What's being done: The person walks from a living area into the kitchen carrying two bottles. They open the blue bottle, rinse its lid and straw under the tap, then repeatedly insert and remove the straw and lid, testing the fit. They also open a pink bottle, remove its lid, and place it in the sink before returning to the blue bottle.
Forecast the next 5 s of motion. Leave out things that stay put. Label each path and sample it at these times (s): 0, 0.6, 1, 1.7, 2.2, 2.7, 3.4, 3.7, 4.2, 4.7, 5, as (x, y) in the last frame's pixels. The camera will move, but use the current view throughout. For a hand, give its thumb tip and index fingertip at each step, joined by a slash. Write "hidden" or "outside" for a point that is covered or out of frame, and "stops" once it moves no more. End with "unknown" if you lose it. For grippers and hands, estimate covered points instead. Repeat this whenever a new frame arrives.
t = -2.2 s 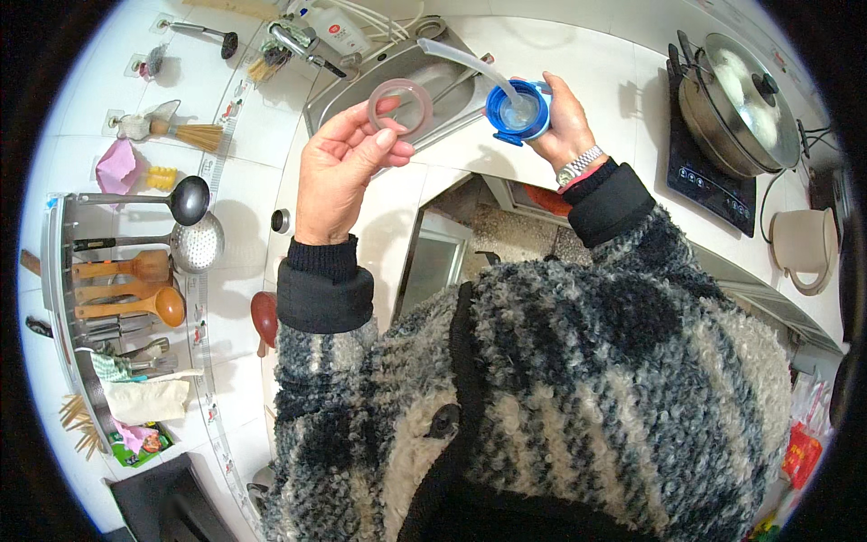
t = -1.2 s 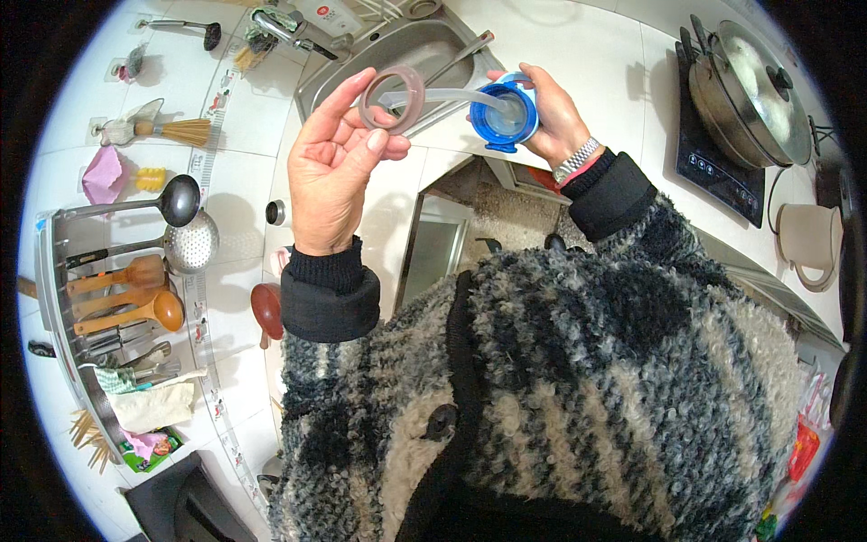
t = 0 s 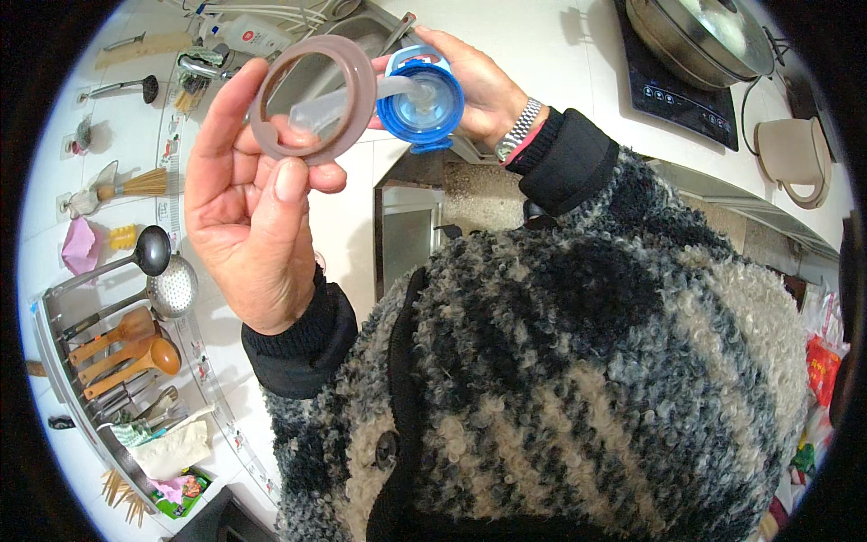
blue bottle lid with clear straw: (420, 102) (416, 101) (427, 101) (420, 100) (410, 117) (415, 120) (415, 121) (408, 126) (407, 131) (406, 132) (410, 122)
translucent pinkish sealing ring: (314, 99) (314, 101) (329, 111) (331, 118) (350, 107) (390, 120) (409, 122) (404, 125) (406, 130) (404, 133) (409, 124)
left hand: (294, 160)/(246, 70) (294, 159)/(238, 75) (311, 168)/(260, 82) (311, 171)/(285, 87) (317, 126)/(325, 76) (361, 135)/(374, 97) (378, 140)/(378, 98) (419, 148)/(400, 86) (421, 149)/(406, 91) (393, 136)/(393, 93) (410, 137)/(400, 89)
right hand: (422, 28)/(369, 68) (417, 29)/(371, 64) (426, 27)/(382, 62) (425, 24)/(371, 67) (405, 42)/(362, 82) (404, 48)/(370, 90) (404, 52)/(372, 90) (407, 48)/(371, 85) (403, 55)/(380, 87) (399, 59)/(378, 88) (407, 53)/(386, 81)

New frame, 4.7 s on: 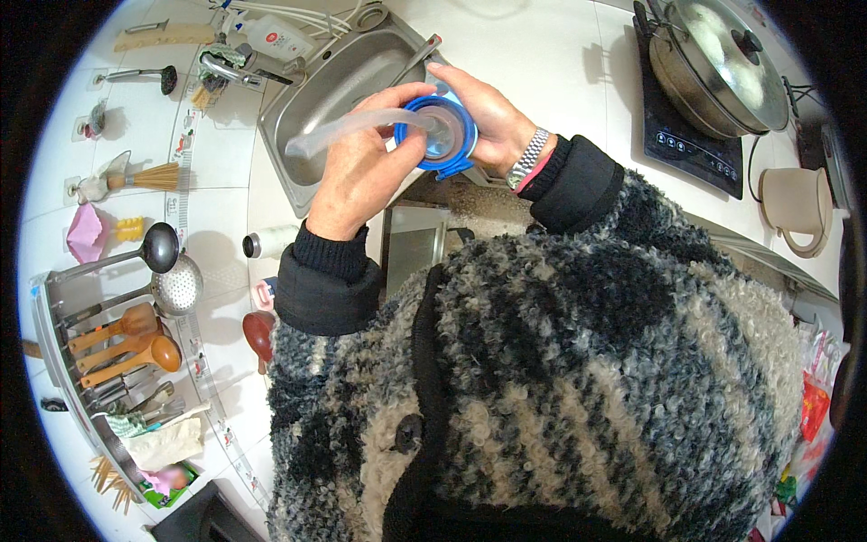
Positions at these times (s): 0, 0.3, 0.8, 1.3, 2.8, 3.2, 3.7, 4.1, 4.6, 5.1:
blue bottle lid with clear straw: (436, 133) (442, 123) (443, 122) (446, 104) (483, 94) (474, 114) (457, 125) (457, 128) (452, 134) (434, 142)
translucent pinkish sealing ring: (436, 133) (442, 125) (442, 121) (440, 106) (296, 152) (327, 157) (359, 124) (334, 132) (344, 130) (410, 141)
left hand: (426, 134)/(429, 93) (442, 137)/(436, 90) (455, 139)/(434, 91) (447, 135)/(441, 125) (282, 158)/(304, 144) (285, 151)/(321, 137) (322, 109)/(327, 92) (299, 120)/(306, 108) (305, 130)/(322, 116) (392, 123)/(390, 121)
right hand: (436, 62)/(412, 88) (444, 57)/(420, 82) (449, 55)/(418, 82) (467, 37)/(427, 53) (508, 46)/(478, 56) (493, 68)/(467, 81) (470, 75)/(443, 92) (467, 79)/(439, 96) (459, 84)/(434, 106) (436, 91)/(412, 114)

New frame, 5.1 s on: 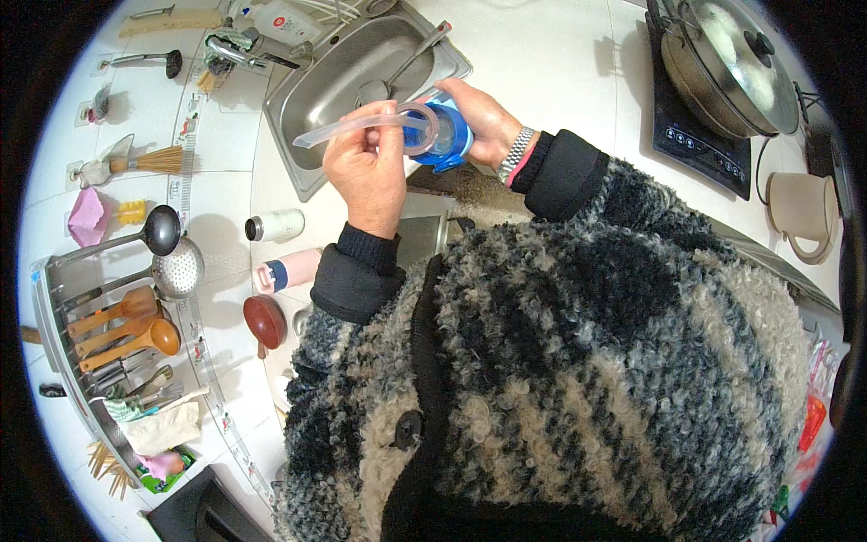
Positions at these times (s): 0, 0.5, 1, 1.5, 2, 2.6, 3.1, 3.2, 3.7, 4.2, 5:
blue bottle lid with clear straw: (438, 131) (440, 133) (440, 139) (442, 132) (422, 117) (432, 114) (424, 109) (421, 113) (411, 109) (404, 110) (402, 109)
translucent pinkish sealing ring: (413, 129) (435, 134) (439, 139) (442, 132) (424, 118) (433, 115) (425, 115) (421, 118) (410, 115) (403, 116) (402, 117)
left hand: (395, 111)/(393, 109) (414, 127)/(405, 108) (437, 147)/(415, 109) (430, 143)/(409, 105) (405, 118)/(394, 105) (417, 112)/(415, 94) (410, 110)/(401, 88) (408, 110)/(401, 87) (393, 100)/(394, 81) (390, 103)/(382, 83) (400, 124)/(390, 99)
right hand: (439, 80)/(416, 103) (440, 77)/(420, 101) (433, 75)/(410, 105) (442, 76)/(416, 98) (447, 86)/(426, 85) (443, 107)/(442, 85) (425, 99)/(425, 78) (425, 98)/(421, 81) (410, 98)/(409, 78) (415, 106)/(409, 73) (409, 121)/(404, 81)

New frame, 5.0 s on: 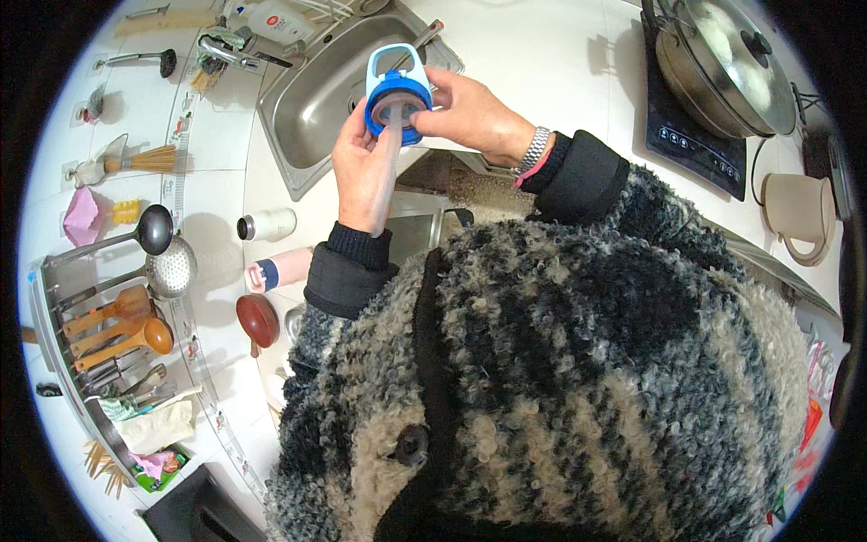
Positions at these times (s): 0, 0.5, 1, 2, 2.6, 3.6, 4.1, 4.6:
blue bottle lid with clear straw: (398, 106) (400, 116) (402, 111) (412, 112) (403, 111) (398, 102) (431, 105) (425, 97)
translucent pinkish sealing ring: (398, 114) (400, 119) (402, 117) (413, 116) (405, 118) (396, 105) (433, 106) (424, 99)
left hand: (396, 122)/(385, 96) (387, 114)/(389, 107) (388, 108)/(390, 106) (401, 107)/(360, 82) (391, 110)/(379, 83) (373, 110)/(383, 96) (417, 110)/(406, 87) (405, 120)/(389, 90)
right hand: (406, 118)/(400, 77) (407, 111)/(404, 109) (412, 103)/(416, 99) (422, 108)/(415, 76) (411, 102)/(401, 74) (424, 66)/(408, 74) (451, 60)/(409, 82) (450, 45)/(399, 73)

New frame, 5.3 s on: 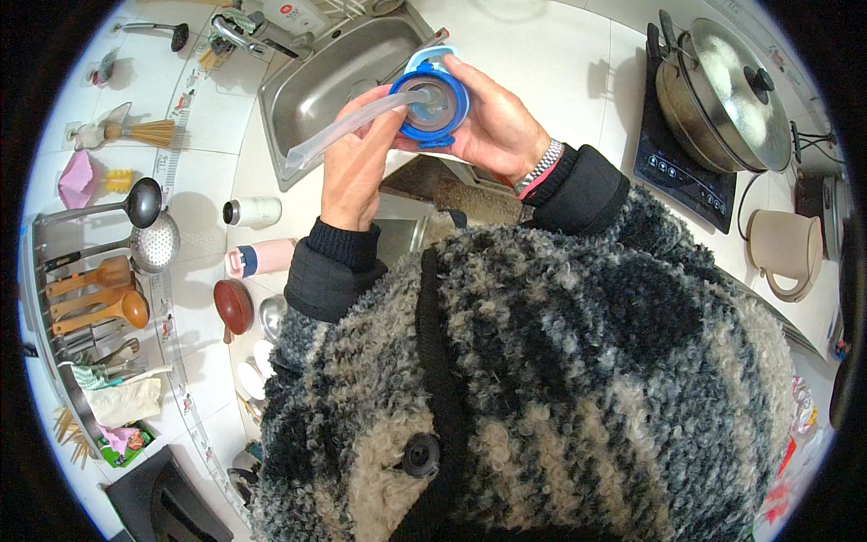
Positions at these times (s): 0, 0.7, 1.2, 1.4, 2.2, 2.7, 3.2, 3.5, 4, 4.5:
blue bottle lid with clear straw: (429, 103) (433, 110) (430, 123) (431, 120) (429, 138) (436, 112) (447, 97) (447, 95) (464, 84) (452, 78)
translucent pinkish sealing ring: (429, 104) (432, 113) (428, 126) (428, 123) (426, 145) (436, 114) (446, 99) (446, 97) (356, 68) (302, 80)
left hand: (401, 108)/(397, 91) (402, 101)/(400, 95) (415, 108)/(406, 99) (419, 109)/(406, 100) (418, 123)/(407, 107) (404, 117)/(400, 90) (444, 144)/(439, 121) (458, 142)/(455, 113) (353, 114)/(332, 92) (278, 105)/(278, 92)
right hand: (457, 54)/(404, 80) (449, 64)/(405, 89) (441, 76)/(406, 103) (445, 75)/(408, 101) (427, 90)/(403, 121) (454, 65)/(407, 94) (475, 52)/(430, 72) (476, 50)/(434, 69) (494, 50)/(440, 66) (488, 37)/(427, 57)

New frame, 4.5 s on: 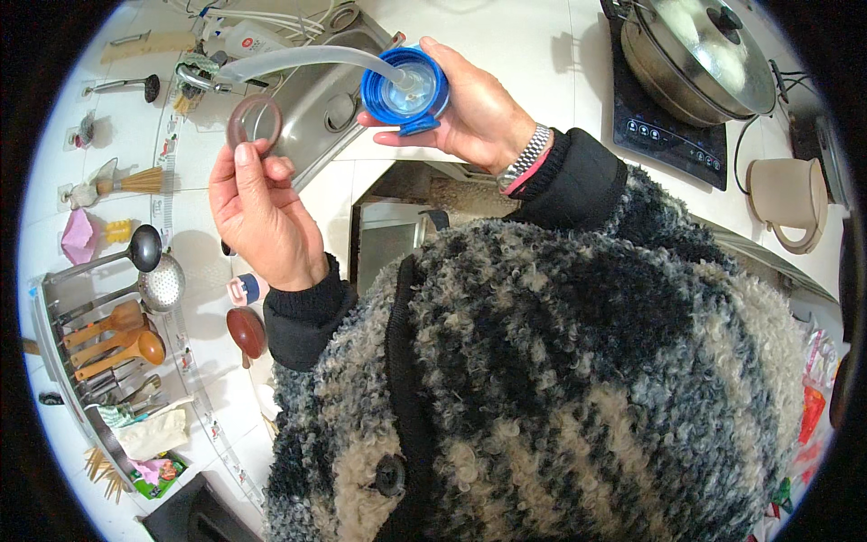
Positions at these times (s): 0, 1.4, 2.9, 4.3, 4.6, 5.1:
blue bottle lid with clear straw: (405, 89) (416, 83) (414, 98) (387, 109) (391, 108) (396, 108)
translucent pinkish sealing ring: (255, 126) (319, 110) (408, 104) (387, 110) (391, 112) (396, 112)
left hand: (236, 156)/(235, 142) (283, 131)/(292, 113) (402, 121)/(394, 125) (380, 113)/(369, 101) stops
right hand: (433, 40)/(377, 73) (437, 35)/(381, 70) (437, 44)/(402, 80) (410, 65)/(386, 83) (396, 92)/(397, 68) (396, 93)/(398, 66)

